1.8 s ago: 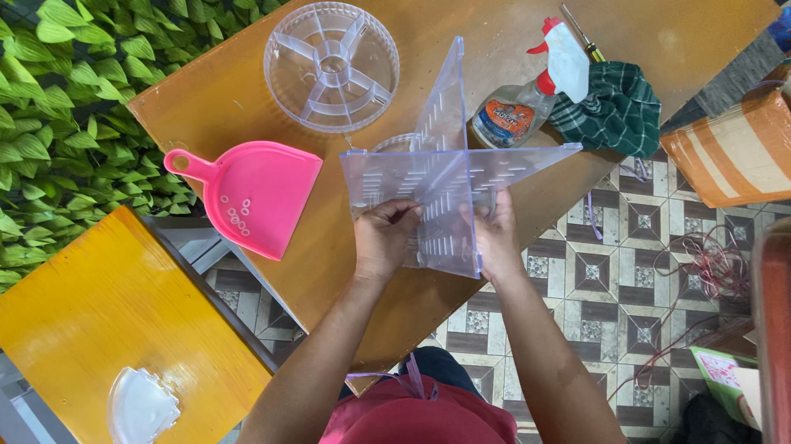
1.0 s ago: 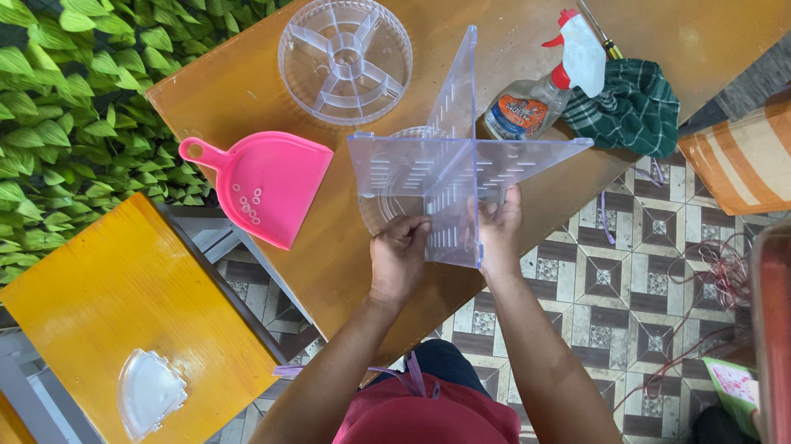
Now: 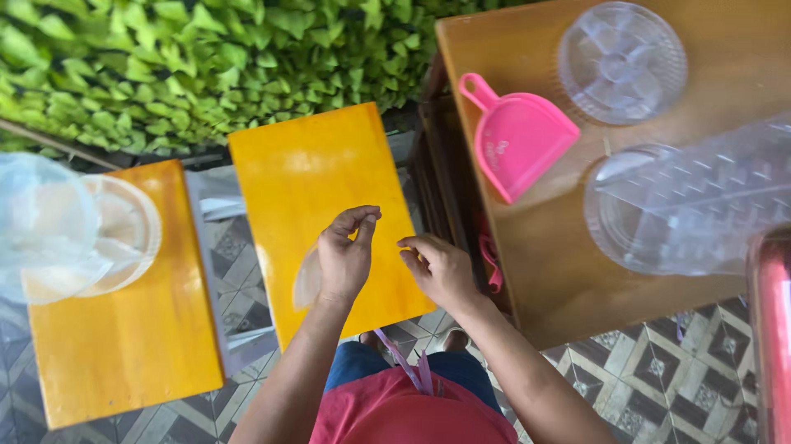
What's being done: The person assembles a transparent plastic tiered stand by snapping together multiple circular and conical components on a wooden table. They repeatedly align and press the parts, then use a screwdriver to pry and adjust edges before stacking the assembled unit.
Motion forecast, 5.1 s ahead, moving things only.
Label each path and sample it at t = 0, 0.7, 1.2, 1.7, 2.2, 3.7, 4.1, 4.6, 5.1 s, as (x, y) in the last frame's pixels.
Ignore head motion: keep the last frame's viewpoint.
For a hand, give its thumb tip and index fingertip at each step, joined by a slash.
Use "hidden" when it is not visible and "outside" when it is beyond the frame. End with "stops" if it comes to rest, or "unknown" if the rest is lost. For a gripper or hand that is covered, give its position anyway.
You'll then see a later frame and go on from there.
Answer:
clear plastic stand with slotted cross dividers: (698, 203) (698, 203) (698, 203) (698, 203) (700, 209) (696, 230) (698, 224) (699, 234) (699, 234)
clear quarter-circle plastic shelf: (308, 279) (339, 272) (416, 237) (585, 295) (601, 298) (647, 286) (647, 275) (657, 269) hidden
left hand: (370, 217)/(374, 211) (322, 246)/(326, 240) (387, 225)/(391, 218) (582, 207)/(584, 142) (612, 214)/(598, 214) (604, 277)/(610, 257) (609, 280)/(612, 256) (472, 234)/(476, 213) (382, 240)/(385, 229)
right hand: (404, 253)/(403, 244) (359, 257)/(348, 234) (433, 245)/(437, 234) (596, 305)/(598, 302) (583, 316)/(601, 314) (630, 287)/(646, 295) (633, 275)/(646, 277) (506, 265)/(488, 275) (510, 192)/(512, 185)

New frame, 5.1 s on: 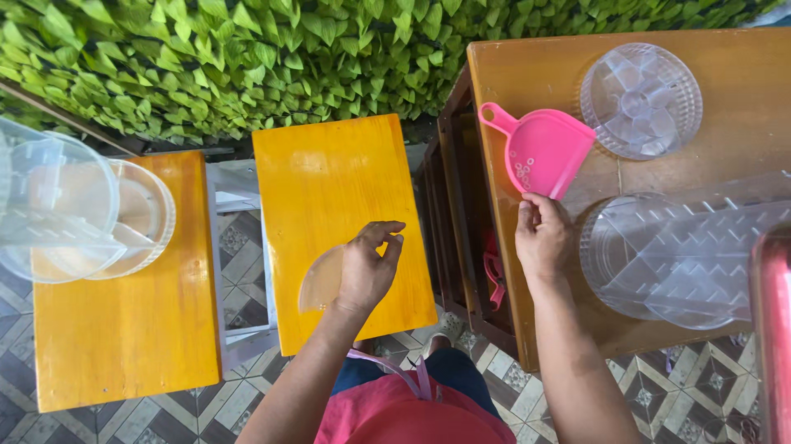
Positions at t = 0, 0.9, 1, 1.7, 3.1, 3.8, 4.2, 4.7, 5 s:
clear plastic stand with slotted cross dividers: (686, 257) (686, 257) (686, 257) (686, 257) (669, 246) (665, 242) (677, 251) (690, 244) (691, 243)
left hand: (396, 237)/(399, 226) (451, 222)/(454, 212) (451, 221)/(455, 212) (542, 267)/(544, 263) (621, 247)/(620, 243) (629, 261)/(629, 257) (611, 279)/(615, 269) (595, 337)/(611, 328) (527, 257)/(536, 250)
right hand: (523, 200)/(526, 193) (499, 203)/(507, 195) (500, 203)/(506, 196) (546, 271)/(546, 268) (670, 287)/(696, 288) (669, 285)/(705, 292) (664, 315)/(661, 305) (733, 326)/(728, 312) (613, 303)/(601, 298)

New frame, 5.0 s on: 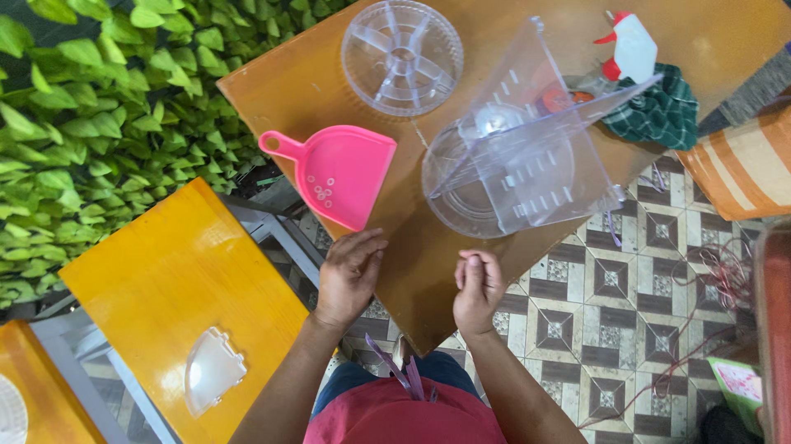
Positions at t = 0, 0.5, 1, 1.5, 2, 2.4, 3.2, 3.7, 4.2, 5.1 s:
clear plastic stand with slotted cross dividers: (519, 154) (519, 154) (519, 154) (519, 154) (519, 154) (519, 154) (541, 186) (534, 184) (532, 177) (562, 177)
clear quarter-circle plastic shelf: (214, 369) (214, 369) (214, 369) (252, 334) (239, 294) (422, 265) (524, 250) (533, 240) (541, 230) hidden
left hand: (378, 253)/(382, 243) (282, 274)/(282, 266) (188, 325)/(186, 316) (194, 336)/(195, 325) (223, 306)/(193, 290) (383, 257)/(381, 227) (495, 245)/(503, 220) (508, 251)/(509, 226) (492, 248)/(493, 221) (321, 211)/(321, 200)
right hand: (472, 254)/(462, 254) (360, 201)/(360, 189) (240, 347)/(219, 332) (262, 308)/(259, 304) (271, 282)/(274, 275) (429, 283)/(433, 270) (524, 260)/(530, 247) (531, 245)/(536, 235) (529, 250)/(532, 249) (360, 191)/(364, 186)

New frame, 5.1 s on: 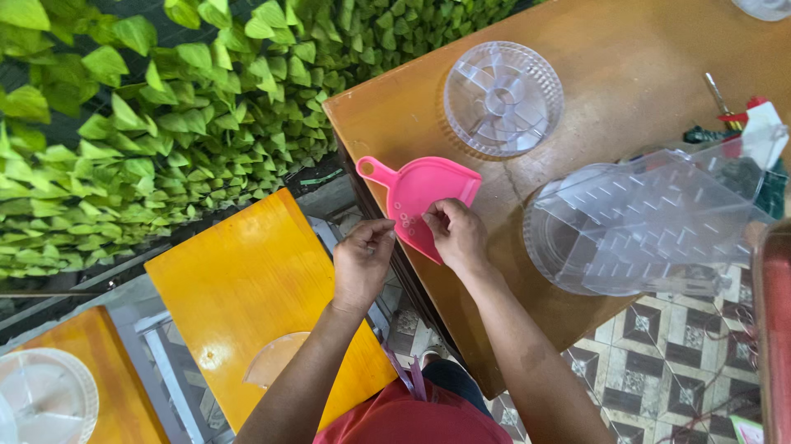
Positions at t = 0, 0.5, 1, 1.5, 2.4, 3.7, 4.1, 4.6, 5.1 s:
clear plastic stand with slotted cross dividers: (630, 224) (630, 224) (621, 235) (620, 237) (639, 233) (639, 233) (630, 239) stops
left hand: (390, 233)/(391, 222) (519, 266)/(520, 265) (579, 237)/(577, 234) (579, 247)/(577, 244) (518, 242)/(518, 240) (518, 269)/(519, 266) (569, 265)/(567, 261) (567, 278)/(566, 272) (568, 291)/(568, 289)
right hand: (425, 216)/(430, 212) (537, 289)/(531, 284) (639, 288)/(662, 274) (626, 273)/(656, 263) (610, 328)/(602, 321) (543, 295)/(542, 293) (636, 290)/(669, 284) (624, 275)/(665, 266) (630, 273)/(670, 265)

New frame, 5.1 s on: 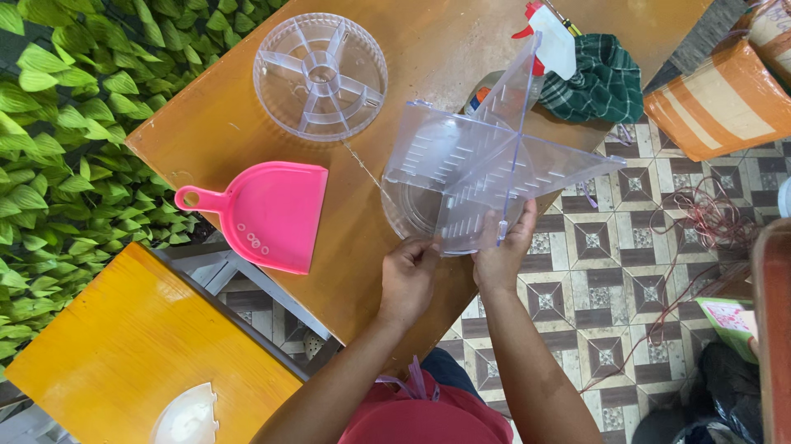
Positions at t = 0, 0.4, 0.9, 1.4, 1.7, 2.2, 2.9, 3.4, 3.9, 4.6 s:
clear plastic stand with slotted cross dividers: (476, 170) (467, 164) (467, 164) (467, 164) (467, 164) (456, 173) (452, 183) (443, 186) (440, 184) (433, 191)
clear quarter-circle plastic shelf: (187, 416) (187, 416) (187, 416) (248, 378) (312, 303) (413, 290) (457, 248) (460, 243) (456, 232) hidden
left hand: (437, 246)/(440, 243) (382, 250)/(384, 240) (158, 350)/(162, 336) (160, 371)/(163, 358) (231, 278)/(227, 260) (402, 163)/(392, 133) (409, 261)/(411, 234) (415, 265)/(411, 243) (425, 268)/(416, 246) (267, 289)/(261, 275)
right hand: (489, 209)/(524, 187) (478, 268)/(477, 256) (233, 380)/(217, 366) (231, 361)/(228, 355) (326, 315)/(323, 291) (439, 300)/(442, 281) (456, 263)/(469, 255) (459, 250)/(474, 244) (457, 234)/(466, 223) (300, 289)/(303, 282)

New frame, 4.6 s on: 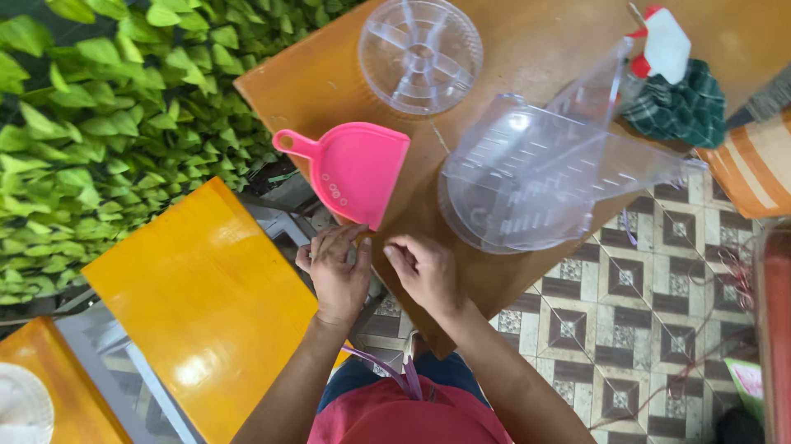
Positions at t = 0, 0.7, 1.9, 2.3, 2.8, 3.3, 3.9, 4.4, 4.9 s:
clear plastic stand with slotted cross dividers: (550, 170) (550, 170) (550, 170) (578, 203) (580, 196) (595, 183) stops
round clear plastic compartment tray: (420, 55) (420, 55) (420, 55) (420, 55) (420, 55) (420, 55) (420, 55) (472, 62) (358, 145)
left hand: (369, 241)/(367, 227) (330, 268)/(329, 258) (506, 240)/(506, 235) (538, 210)/(536, 207) (532, 224)/(529, 223) (487, 233)/(485, 229) (386, 223)/(386, 219) (365, 216)/(366, 212) (279, 174)/(327, 149)
right hand: (392, 250)/(396, 245) (384, 199)/(374, 185) (585, 295)/(600, 288) (586, 243)/(621, 226) (568, 234)/(615, 222) (587, 272)/(591, 261) (439, 142)/(447, 104) (462, 124)/(459, 111) (410, 216)/(403, 216)

